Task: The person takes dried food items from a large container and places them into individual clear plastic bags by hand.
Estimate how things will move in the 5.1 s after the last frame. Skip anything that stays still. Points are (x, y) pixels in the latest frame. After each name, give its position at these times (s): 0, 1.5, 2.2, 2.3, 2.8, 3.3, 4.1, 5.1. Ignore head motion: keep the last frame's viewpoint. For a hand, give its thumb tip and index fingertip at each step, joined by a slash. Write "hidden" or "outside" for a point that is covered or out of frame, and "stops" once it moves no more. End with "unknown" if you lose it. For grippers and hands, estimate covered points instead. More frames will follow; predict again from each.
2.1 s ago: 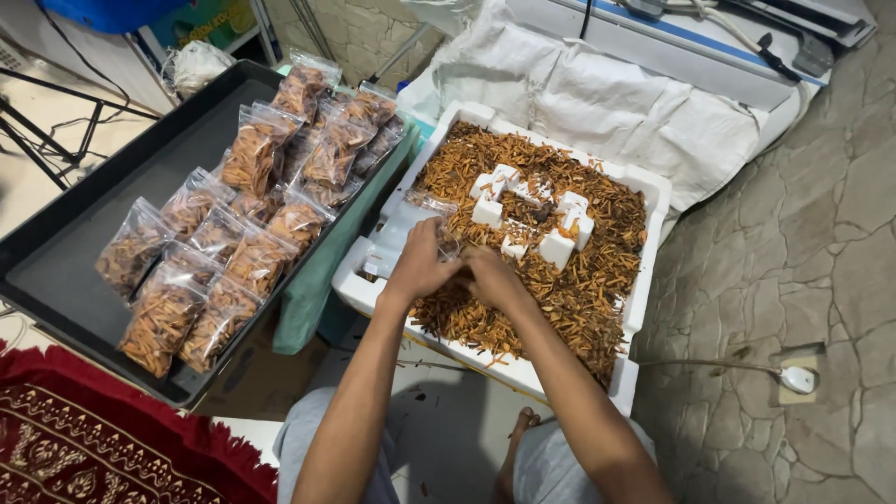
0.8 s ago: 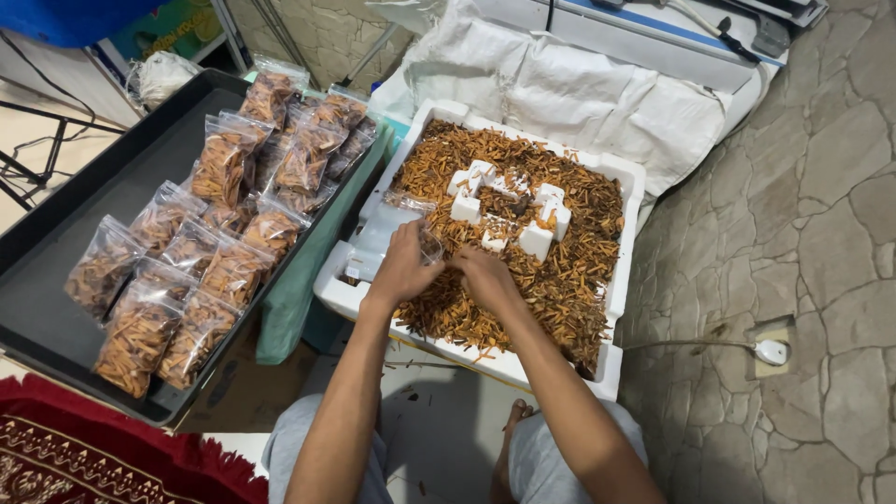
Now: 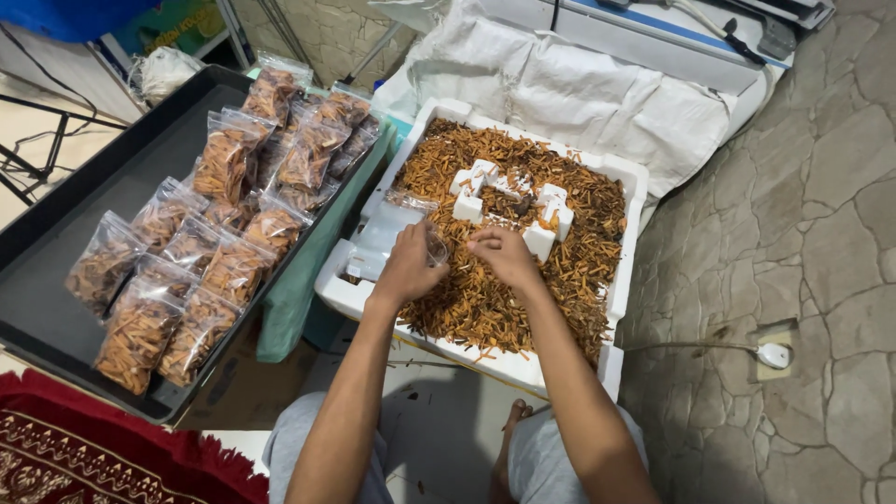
clear zip bag of dried food: (435, 253) (417, 250) (436, 249) (441, 250) (451, 260) (441, 271) (431, 249) (436, 246)
left hand: (451, 267)/(435, 230) (419, 224)/(413, 191) (449, 253)/(436, 219) (455, 259)/(443, 225) (463, 271)/(457, 238) (437, 250)/(456, 222) (441, 258)/(442, 219) (446, 255)/(438, 216)
right hand: (467, 243)/(471, 237) (492, 254)/(482, 250) (479, 283)/(478, 280) (476, 272)/(472, 272) (471, 243)/(472, 242) (497, 275)/(495, 280) (479, 264)/(477, 261) (467, 292)/(472, 284)

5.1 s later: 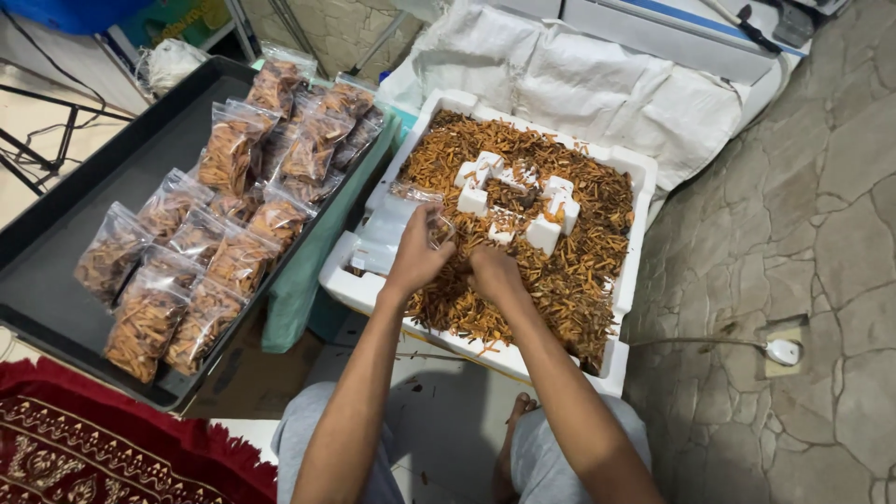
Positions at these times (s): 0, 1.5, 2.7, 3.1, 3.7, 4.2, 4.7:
clear zip bag of dried food: (440, 238) (440, 241) (433, 254) (435, 261) (421, 239) stops
left hand: (450, 247)/(442, 208) (450, 251)/(444, 211) (411, 234)/(441, 198) (422, 239)/(450, 197) (438, 221)/(428, 198) (430, 220)/(417, 200) (434, 224)/(422, 202)
right hand: (471, 284)/(476, 277) (467, 242)/(465, 238) (472, 240)/(473, 236) (451, 256)/(449, 247) (479, 284)/(473, 278) (477, 272)/(470, 273) (480, 287)/(478, 287)

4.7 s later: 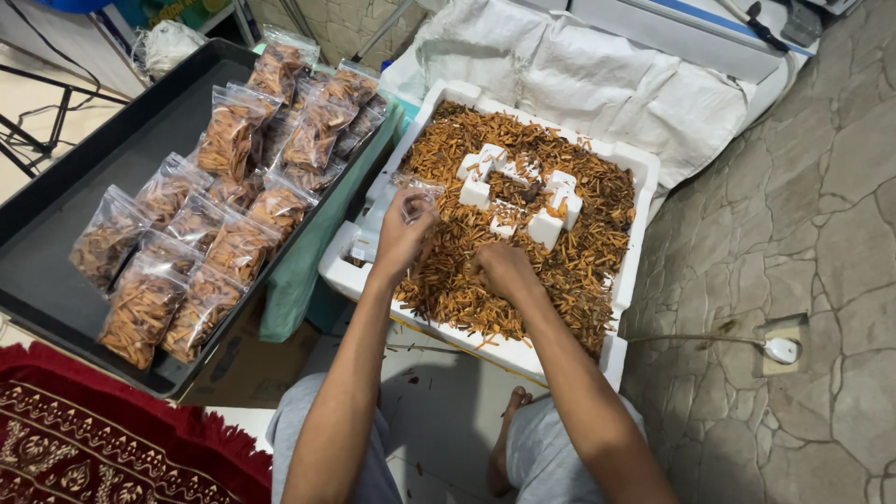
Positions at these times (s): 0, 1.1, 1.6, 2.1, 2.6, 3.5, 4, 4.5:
clear zip bag of dried food: (419, 228) (464, 242) (455, 244) (459, 193) (483, 223) (482, 224) (483, 224) (473, 265)
left hand: (438, 215)/(426, 192) (477, 249)/(475, 220) (421, 214)/(444, 181) (480, 222)/(466, 219) (464, 209)/(466, 212) (470, 219)/(470, 214) (470, 210)/(479, 215) (490, 278)/(506, 225)
right hand: (482, 279)/(479, 279) (477, 220)/(474, 217) (495, 210)/(486, 207) (480, 218)/(484, 203) (488, 230)/(495, 231) (504, 215)/(491, 226) (500, 214)/(498, 216) (488, 243)/(482, 253)

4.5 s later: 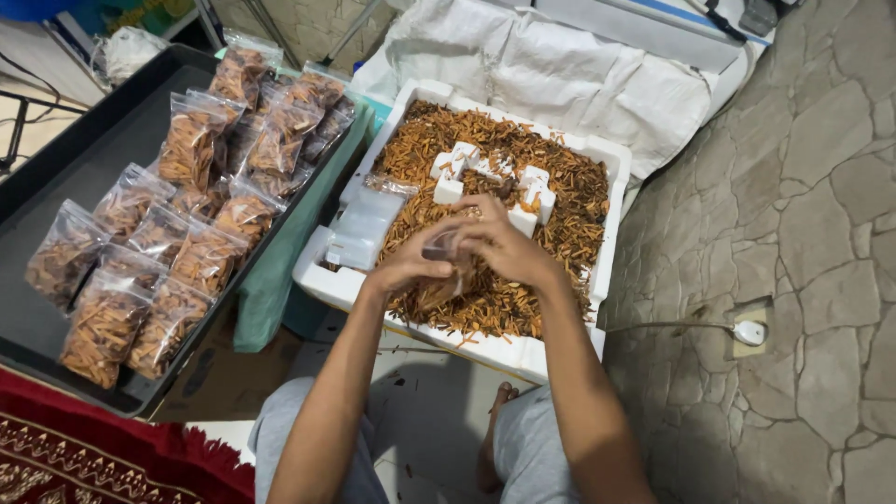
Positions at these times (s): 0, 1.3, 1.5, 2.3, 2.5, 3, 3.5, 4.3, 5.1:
clear zip bag of dried food: (444, 266) (420, 242) (419, 244) (410, 236) (407, 235) (411, 237) (422, 244) (388, 253) (435, 244)
left hand: (461, 278)/(476, 224) (430, 254)/(418, 224) (433, 261)/(418, 229) (420, 249)/(402, 215) (420, 249)/(403, 216) (426, 250)/(411, 221) (436, 260)/(422, 229) (368, 223)/(397, 182) (445, 256)/(442, 214)
right hand: (458, 243)/(453, 254) (426, 287)/(432, 275) (441, 284)/(442, 274) (419, 290)/(426, 281) (417, 292)/(425, 283) (442, 253)/(438, 251) (443, 221)/(439, 223) (410, 283)/(426, 287) (443, 223)/(441, 225)

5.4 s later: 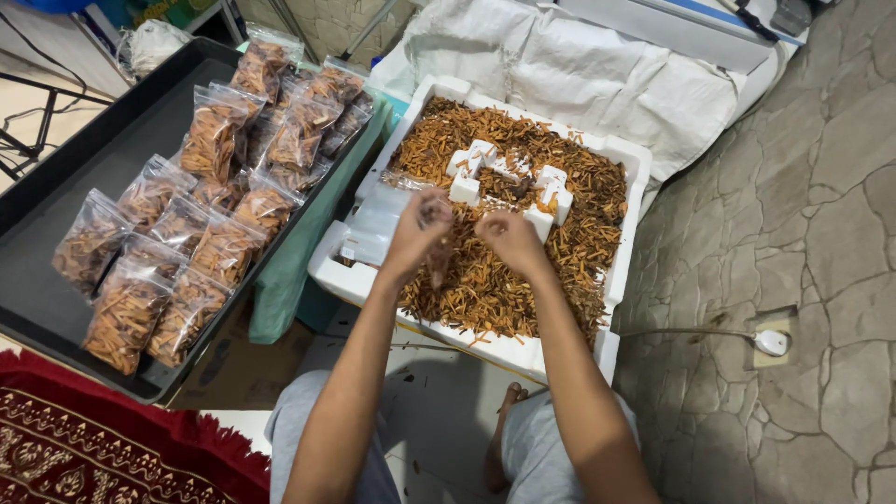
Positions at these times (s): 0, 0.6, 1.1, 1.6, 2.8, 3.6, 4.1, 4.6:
clear zip bag of dried food: (437, 241) (417, 257) (440, 242) (440, 238) (444, 238) (433, 230) stops
left hand: (455, 227)/(445, 194) (391, 215)/(421, 179) (450, 255)/(443, 223) (455, 249)/(440, 219) (459, 247)/(442, 216) (450, 232)/(430, 201) (451, 235)/(430, 203) (451, 239)/(434, 207)
right hand: (479, 233)/(474, 230) (479, 271)/(481, 271) (468, 237)/(470, 233) (470, 236)/(469, 233) (465, 225)/(467, 219) (462, 259)/(463, 252) (460, 246)/(459, 245) (454, 221)/(450, 218)

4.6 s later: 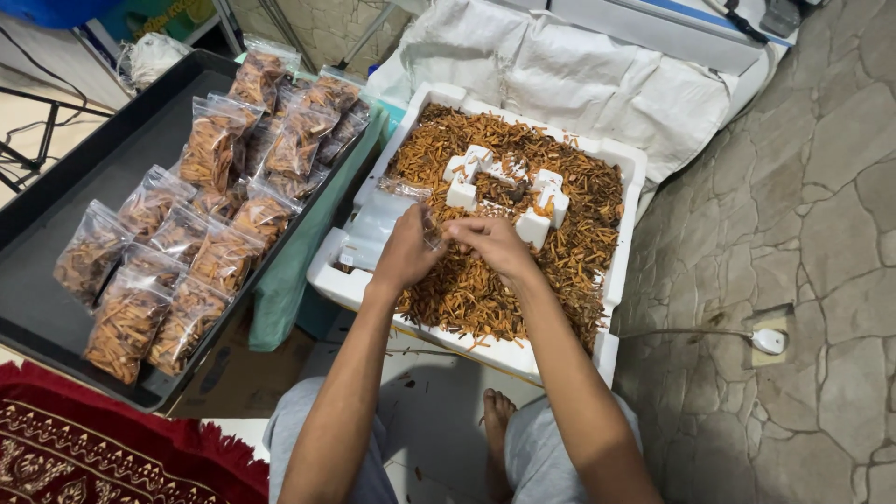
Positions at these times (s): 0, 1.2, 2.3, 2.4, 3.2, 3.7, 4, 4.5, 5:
clear zip bag of dried food: (433, 238) (424, 233) (429, 244) (420, 243) (439, 238) (452, 248) (443, 241) (440, 246) (444, 252)
left hand: (448, 245)/(431, 213) (436, 248)/(428, 206) (437, 246)/(428, 216) (429, 222)/(424, 200) (450, 259)/(444, 220) (468, 264)/(455, 234) (456, 260)/(444, 223) (455, 266)/(441, 231) (455, 266)/(446, 239)
right hand: (450, 227)/(447, 223) (455, 270)/(451, 262) (449, 284)/(449, 274) (449, 282)/(449, 268) (469, 229)/(469, 225) (472, 222)/(470, 223) (470, 268)/(471, 270) (457, 254)/(455, 249) (461, 237)/(456, 234)

